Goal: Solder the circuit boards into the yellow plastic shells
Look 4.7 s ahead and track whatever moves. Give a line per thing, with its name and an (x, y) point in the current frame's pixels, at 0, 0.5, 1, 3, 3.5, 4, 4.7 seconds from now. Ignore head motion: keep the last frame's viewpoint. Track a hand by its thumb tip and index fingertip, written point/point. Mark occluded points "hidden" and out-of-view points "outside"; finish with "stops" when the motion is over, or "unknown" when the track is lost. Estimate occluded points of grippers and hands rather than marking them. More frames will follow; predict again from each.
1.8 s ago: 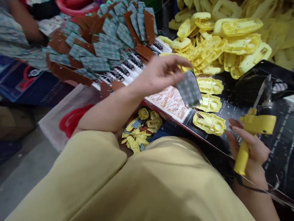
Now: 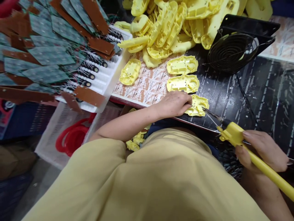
yellow soldering gun: hidden (227, 134) (236, 133) hidden hidden (241, 112) (240, 112)
left hand: (187, 104)/(188, 106) (187, 105)/(187, 107) (187, 104)/(187, 106) (191, 102)/(193, 103) (192, 103)/(191, 105) (108, 53)/(100, 45) (100, 24)/(95, 9)

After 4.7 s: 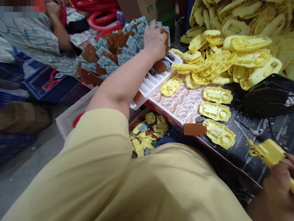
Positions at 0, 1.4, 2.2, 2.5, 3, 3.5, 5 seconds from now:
yellow soldering gun: (273, 157) (288, 152) (282, 131) (291, 131) (275, 135) (290, 136) outside
brown and green circuit board: hidden hidden (227, 127) (228, 137) (227, 125) (234, 128) (199, 101)
left hand: (163, 49)/(165, 40) (185, 57)/(187, 55) (223, 145)/(219, 147) (234, 136)/(230, 136) (217, 143)/(210, 143) (243, 147)/(239, 132) (219, 113)/(219, 115)
right hand: (264, 159)/(285, 155) (275, 165)/(281, 143) (246, 132)/(267, 131) (247, 132)/(269, 130) (249, 149)/(258, 137) (240, 138)/(265, 140) (292, 175)/outside

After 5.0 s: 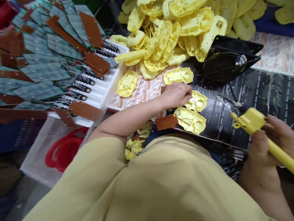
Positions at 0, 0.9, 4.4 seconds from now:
yellow soldering gun: (254, 126) (236, 119) (239, 110)
brown and green circuit board: (164, 90) (165, 90) (173, 96)
left hand: (187, 96)/(189, 97) (186, 96)/(187, 97) (117, 26)/(128, 25)
right hand: (250, 133)/(275, 122) (224, 122)/(231, 122) (219, 121)/(220, 117)

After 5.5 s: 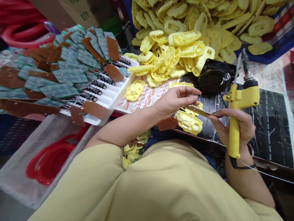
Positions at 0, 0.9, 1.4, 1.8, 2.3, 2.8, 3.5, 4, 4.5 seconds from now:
yellow soldering gun: (237, 106) (227, 109) (236, 111) (237, 116) (231, 116) (244, 114) (229, 110) (245, 131) (258, 148)
brown and green circuit board: (198, 111) (193, 106) (166, 94) (163, 97) (163, 100) (163, 96) (163, 102) (119, 102) (138, 115)
yellow plastic shell: (182, 85) (182, 85) (182, 85) (182, 85) (182, 85) (182, 85) (199, 108) hidden hidden
yellow plastic shell: (135, 90) (135, 90) (135, 90) (135, 90) (135, 90) (135, 90) (135, 90) (136, 92) (147, 88)
left hand: (203, 100)/(199, 95) (193, 80)/(195, 84) (179, 85)/(181, 85) (180, 90)/(181, 90) (179, 92)/(182, 92) (179, 90)/(180, 90) (187, 97)/(188, 99) (137, 82)/(138, 82) (152, 98)/(154, 98)
right hand: (205, 117)/(218, 112) (197, 119)/(213, 112) (213, 117)/(223, 114) (215, 121)/(223, 119) (218, 122)/(218, 120) (226, 120)/(233, 111) (205, 117)/(210, 111) unknown

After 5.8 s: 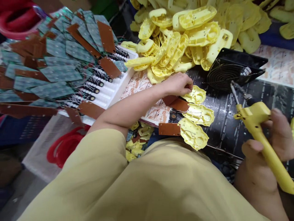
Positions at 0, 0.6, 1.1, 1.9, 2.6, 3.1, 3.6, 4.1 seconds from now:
yellow soldering gun: (254, 123) (227, 113) (222, 111) (233, 112) (229, 117) (219, 115) (225, 116) (241, 122)
left hand: (187, 91)/(190, 93) (188, 90)/(190, 91) (187, 91)/(190, 92) (187, 91)/(190, 93) (187, 93)/(190, 94) (187, 94)/(188, 96) (186, 94)/(187, 96) (185, 98)/(189, 90)
right hand: (244, 140)/(263, 111) (221, 116)/(227, 113) (215, 114)/(221, 113) (225, 115)/(237, 104) (222, 120)/(233, 111) (211, 119)/(216, 118) (216, 119)/(221, 122) (234, 132)/(251, 119)

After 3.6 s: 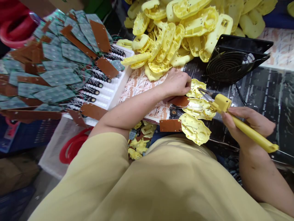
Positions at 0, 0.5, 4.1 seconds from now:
yellow soldering gun: (226, 109) (244, 114) hidden
left hand: (186, 88)/(186, 91) (185, 93)/(188, 85) (171, 57)/(171, 29)
right hand: (218, 113)/(223, 115) (237, 124)/(255, 109) unknown

